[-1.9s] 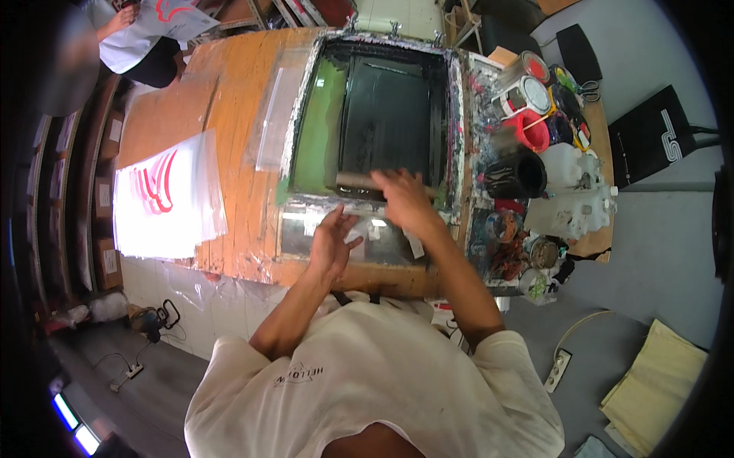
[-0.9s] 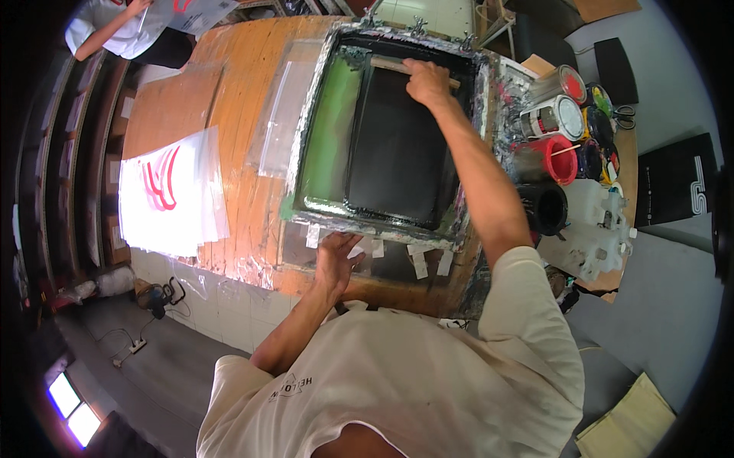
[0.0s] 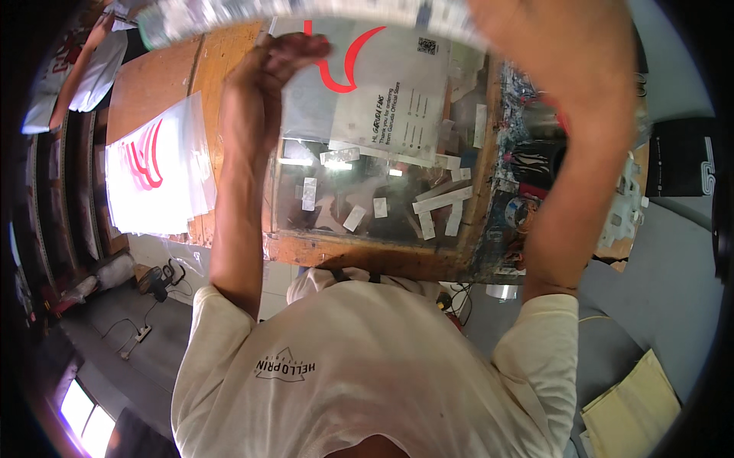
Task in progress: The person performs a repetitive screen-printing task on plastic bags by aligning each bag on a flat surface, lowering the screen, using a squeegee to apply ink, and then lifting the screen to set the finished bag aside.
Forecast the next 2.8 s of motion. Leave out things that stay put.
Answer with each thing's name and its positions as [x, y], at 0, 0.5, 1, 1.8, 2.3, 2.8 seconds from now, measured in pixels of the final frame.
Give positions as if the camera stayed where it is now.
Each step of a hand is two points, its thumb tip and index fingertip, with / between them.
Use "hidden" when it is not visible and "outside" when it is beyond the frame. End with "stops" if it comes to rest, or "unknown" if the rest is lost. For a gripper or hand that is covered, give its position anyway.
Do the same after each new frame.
screen printing frame: [333, 14] outside outside outside outside outside
clear plastic bag with red logo: [358, 86] [348, 88] [205, 77] stops
clear plastic bag with red logo: [158, 168] [158, 168] [165, 171] [293, 100] [369, 74] [335, 75]
clear plastic bag with red logo: hidden hidden hidden [206, 125] [206, 125] [249, 82]
left hand: [263, 55]/[287, 62] [251, 70]/[251, 80] [167, 172]/[152, 176] [369, 119]/[358, 89] [374, 118]/[353, 88] [207, 125]/[201, 124]

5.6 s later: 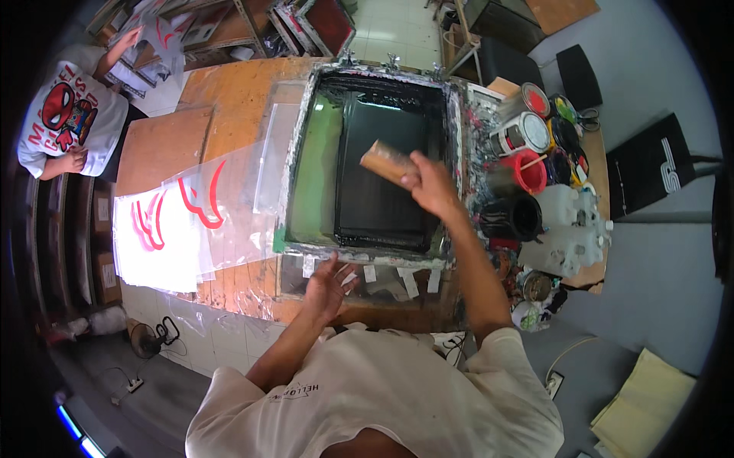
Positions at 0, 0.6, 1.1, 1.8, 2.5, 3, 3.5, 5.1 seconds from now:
screen printing frame: [373, 164] [370, 161] [369, 165] [368, 162] [366, 165] [392, 115] [420, 66] hidden
wooden squeegee: [399, 169] [390, 140] [381, 241] [393, 107] [388, 178] hidden hidden hidden
clear plastic bag with red logo: hidden hidden hidden hidden hidden [349, 166] [224, 163] [141, 79]
clear plastic bag with red logo: [224, 206] [224, 206] [224, 206] [224, 206] [224, 206] [224, 206] [224, 206] [341, 155]
left hand: [331, 254]/[341, 253] [337, 259]/[339, 260] [338, 254]/[344, 249] [335, 262]/[335, 262] [317, 227]/[332, 227] [277, 156]/[269, 160] [185, 193]/[166, 193] [374, 214]/[365, 185]
right hand: [400, 176]/[411, 163] [395, 153]/[380, 133] [386, 256]/[371, 234] [392, 119]/[384, 102] [385, 194]/[405, 180] unknown

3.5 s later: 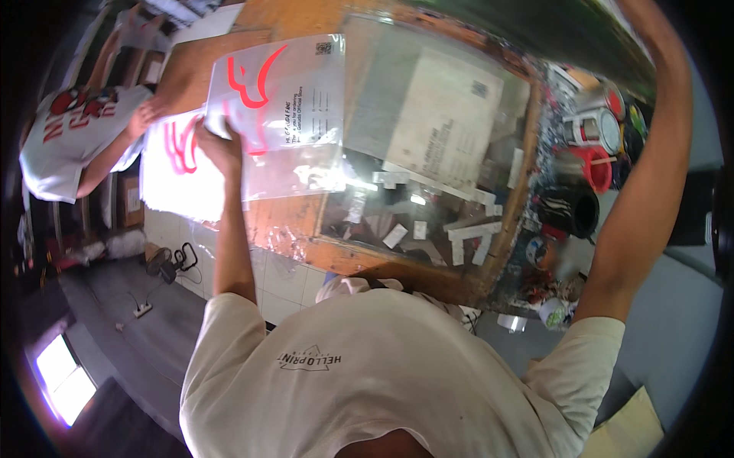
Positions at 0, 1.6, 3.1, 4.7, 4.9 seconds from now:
screen printing frame: [539, 32] hidden [441, 119] hidden hidden
clear plastic bag with red logo: [278, 92] outside stops
clear plastic bag with red logo: [287, 166] [409, 104] hidden [419, 119] [421, 118]
left hand: [228, 119]/[207, 118] [433, 172]/[430, 140] [381, 212]/[388, 209] [351, 89]/[329, 79] [359, 100]/[332, 90]
right hand: outside outside [454, 128]/[450, 103] unknown

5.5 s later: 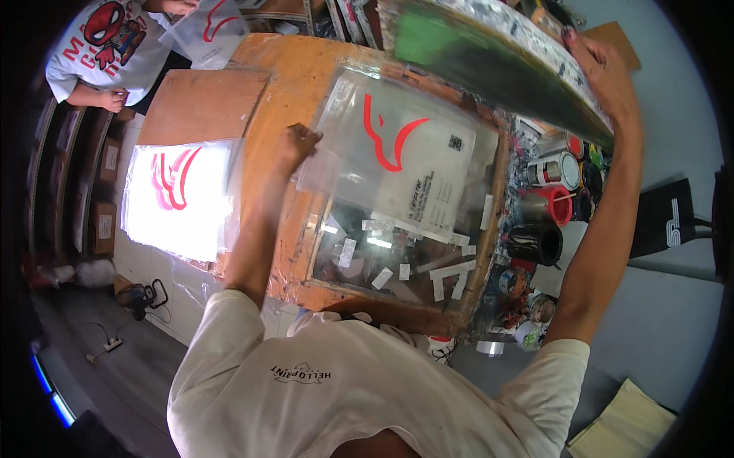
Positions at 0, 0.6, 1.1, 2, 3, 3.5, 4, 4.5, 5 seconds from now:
screen printing frame: [499, 63] [494, 64] [491, 83] [507, 79] [532, 118] [518, 111] [503, 104] [486, 97] [426, 168]
clear plastic bag with red logo: [392, 155] [394, 156] [272, 132] outside outside outside outside outside hidden
clear plastic bag with red logo: [183, 197] [183, 197] [183, 197] [232, 183] [375, 155] [402, 158] [399, 161] [400, 159] hidden
left hand: [317, 133]/[311, 139] [341, 159]/[327, 152] [226, 127]/[217, 131] [177, 179]/[158, 183] [417, 197]/[418, 169] [414, 213]/[410, 185] [414, 218]/[413, 190] [419, 217]/[418, 190] [375, 245]/[380, 249]
right hand: [564, 35]/[565, 59] [582, 51]/[581, 72] [596, 81]/[601, 99] [612, 85]/[604, 95] [551, 18]/[566, 73] unknown

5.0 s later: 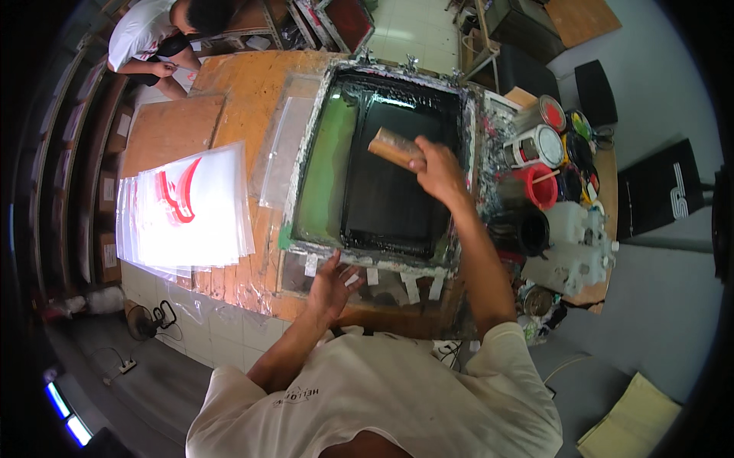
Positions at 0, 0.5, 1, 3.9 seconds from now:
screen printing frame: [381, 166] [378, 167] [381, 169] [448, 47]
wooden squeegee: [406, 155] [399, 141] [386, 247] hidden
clear plastic bag with red logo: [193, 206] [193, 206] [193, 206] [214, 217]
left hand: [334, 252]/[344, 255] [339, 265]/[342, 264] [341, 257]/[349, 252] [291, 235]/[278, 227]
right hand: [413, 161]/[415, 143] [404, 155]/[388, 132] [390, 261]/[375, 238] outside

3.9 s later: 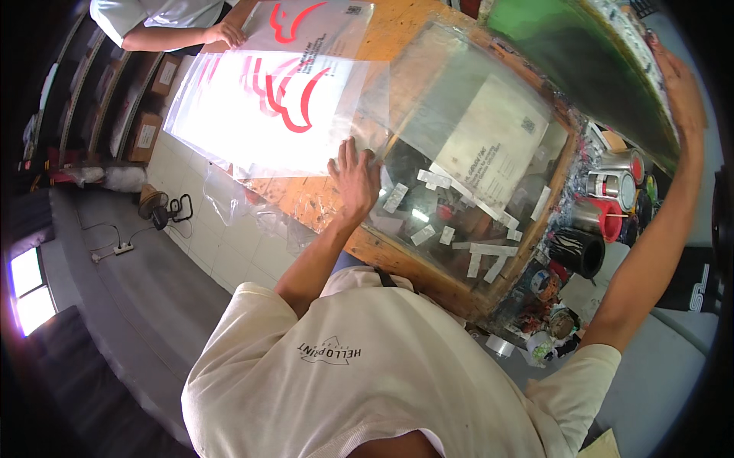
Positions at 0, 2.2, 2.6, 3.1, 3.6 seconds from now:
screen printing frame: [585, 69] hidden [505, 144] [492, 140] [499, 141]
wooden squeegee: hidden hidden [507, 199] [470, 214] [520, 111]
clear plastic bag with red logo: [307, 114] [484, 129] hidden hidden hidden
left hand: [378, 165]/[368, 152] [471, 186]/[471, 148] [437, 197]/[446, 188] [421, 202]/[422, 201] [415, 210]/[419, 209]
right hand: [652, 44]/[649, 45] [627, 17]/[634, 54] [489, 192]/[504, 181] [466, 228]/[464, 201] [517, 118]/[514, 100]

